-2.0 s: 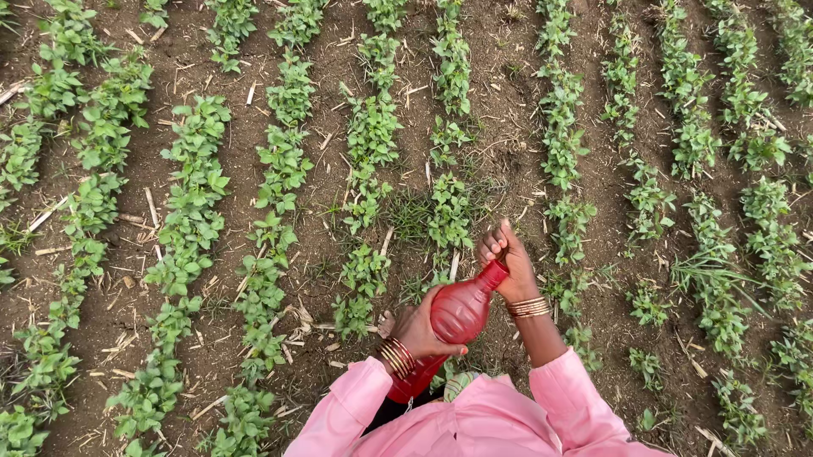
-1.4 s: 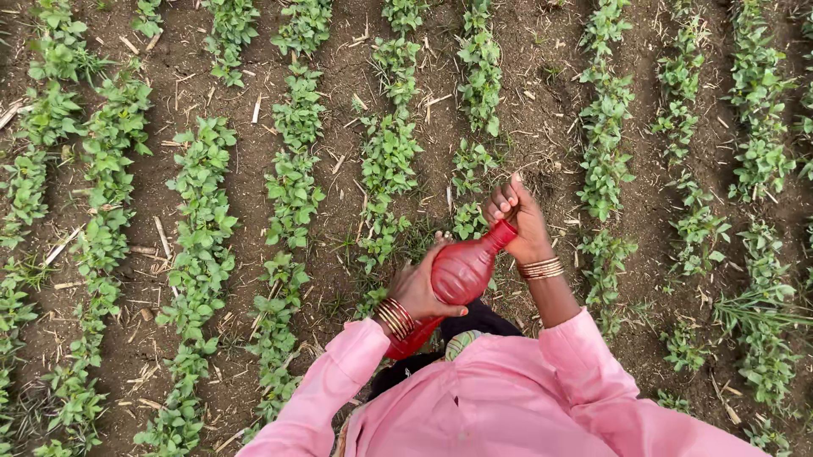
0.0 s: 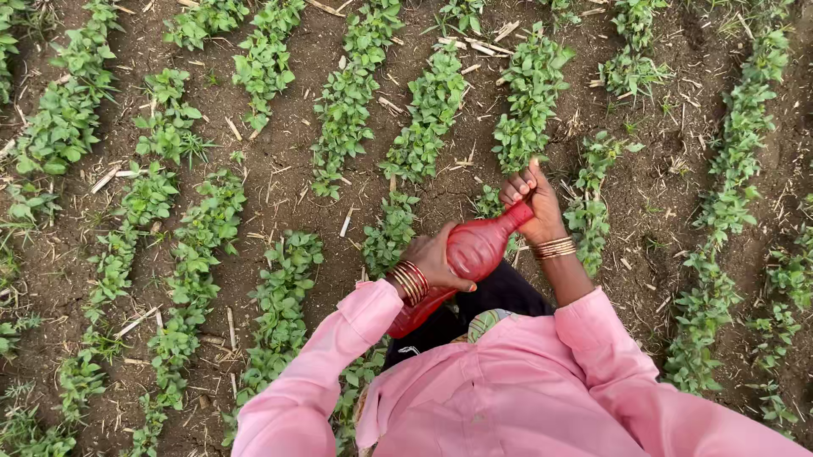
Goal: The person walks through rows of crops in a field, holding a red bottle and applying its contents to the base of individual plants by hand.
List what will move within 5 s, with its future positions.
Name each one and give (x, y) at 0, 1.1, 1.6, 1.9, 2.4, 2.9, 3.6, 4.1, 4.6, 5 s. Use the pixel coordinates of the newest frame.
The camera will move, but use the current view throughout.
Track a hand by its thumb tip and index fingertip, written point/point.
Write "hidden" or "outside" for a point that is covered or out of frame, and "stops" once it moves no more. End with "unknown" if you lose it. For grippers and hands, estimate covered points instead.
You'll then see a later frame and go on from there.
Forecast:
red plastic bottle: (462, 261) (425, 34) outside outside outside outside outside outside outside outside
left hand: (471, 291)/(454, 221) (427, 55)/(410, 11) outside outside outside outside outside outside outside outside
right hand: (538, 159)/(534, 186) outside outside outside outside/(444, 4) outside (444, 9)/outside outside outside outside

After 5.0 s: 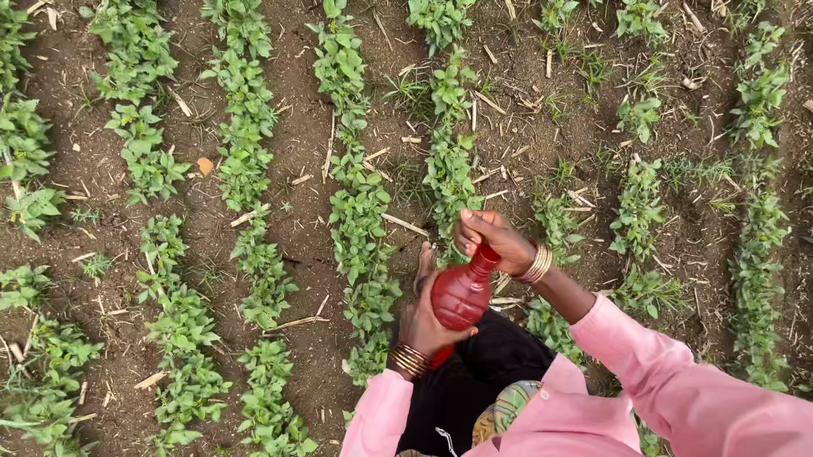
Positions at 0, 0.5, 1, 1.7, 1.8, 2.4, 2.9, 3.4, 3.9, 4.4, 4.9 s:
red plastic bottle: (460, 298) (489, 195) (453, 55) outside outside outside outside outside outside outside outside
left hand: (475, 329)/(435, 267) (503, 230)/(470, 155) (470, 82)/(434, 27) outside outside outside outside outside outside outside outside
right hand: (467, 212)/(479, 240) (551, 55)/(551, 95) outside outside outside outside outside outside outside outside outside

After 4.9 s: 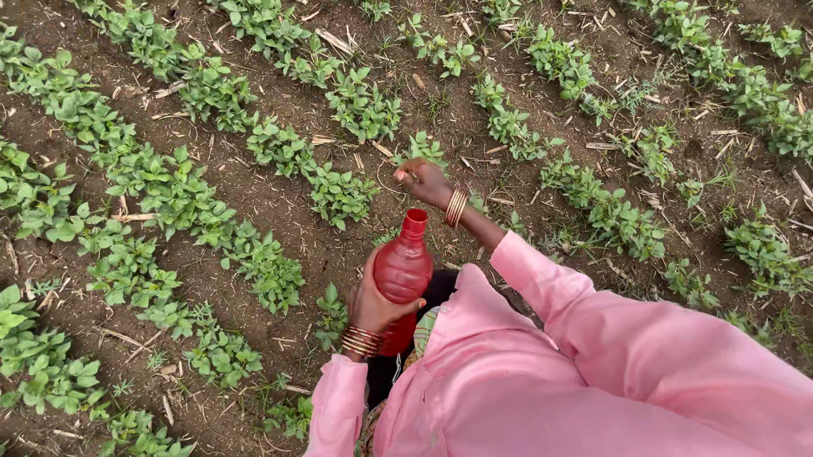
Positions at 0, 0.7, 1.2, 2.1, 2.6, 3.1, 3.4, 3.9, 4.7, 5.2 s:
red plastic bottle: (400, 279) (237, 145) (120, 88) outside outside outside outside outside outside outside
left hand: (423, 305)/(377, 244) (196, 124)/(231, 137) (84, 147)/(153, 120) outside outside outside outside outside outside outside
right hand: (397, 174)/(397, 176) (160, 106)/(169, 108) (10, 2)/(36, 18) outside outside outside outside outside outside outside

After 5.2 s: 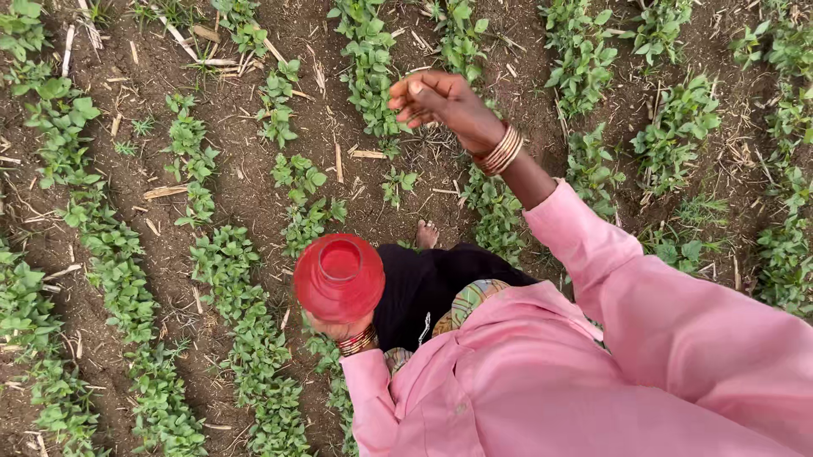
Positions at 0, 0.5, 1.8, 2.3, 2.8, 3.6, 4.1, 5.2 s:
red plastic bottle: (339, 279) (335, 146) outside outside outside outside outside outside
left hand: (302, 298)/(321, 250) (260, 171)/(281, 146) outside outside outside outside outside outside
right hand: (416, 88)/(399, 95) outside/(381, 1) outside outside outside outside outside unknown

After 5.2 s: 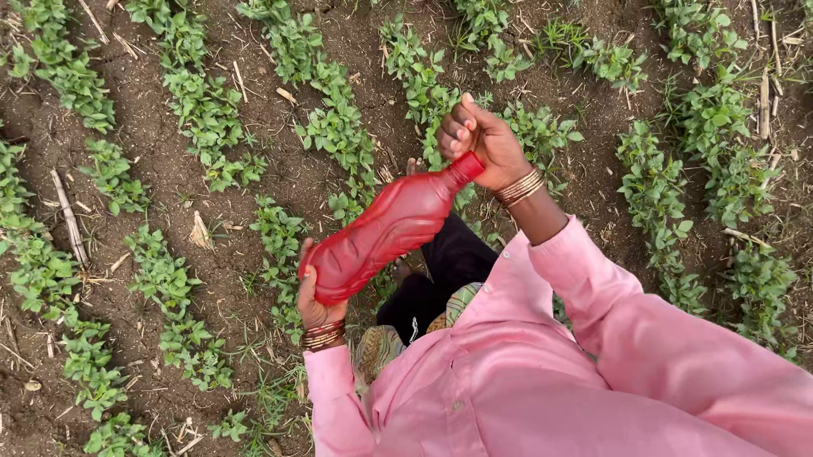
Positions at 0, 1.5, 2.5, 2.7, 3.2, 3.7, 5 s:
red plastic bottle: (385, 230) outside outside outside outside outside outside
left hand: (312, 269)/(310, 241) outside outside outside outside outside outside
right hand: (470, 95)/(475, 129) outside outside outside outside outside outside

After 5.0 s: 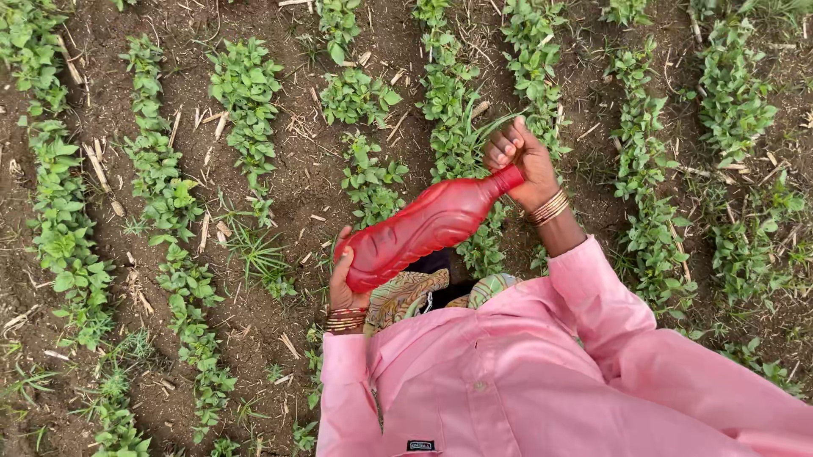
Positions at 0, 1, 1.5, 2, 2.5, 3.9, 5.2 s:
red plastic bottle: (423, 228) outside outside outside outside outside outside
left hand: (350, 251)/(347, 228) outside outside outside outside outside outside
right hand: (522, 114)/(521, 144) outside outside outside outside outside outside

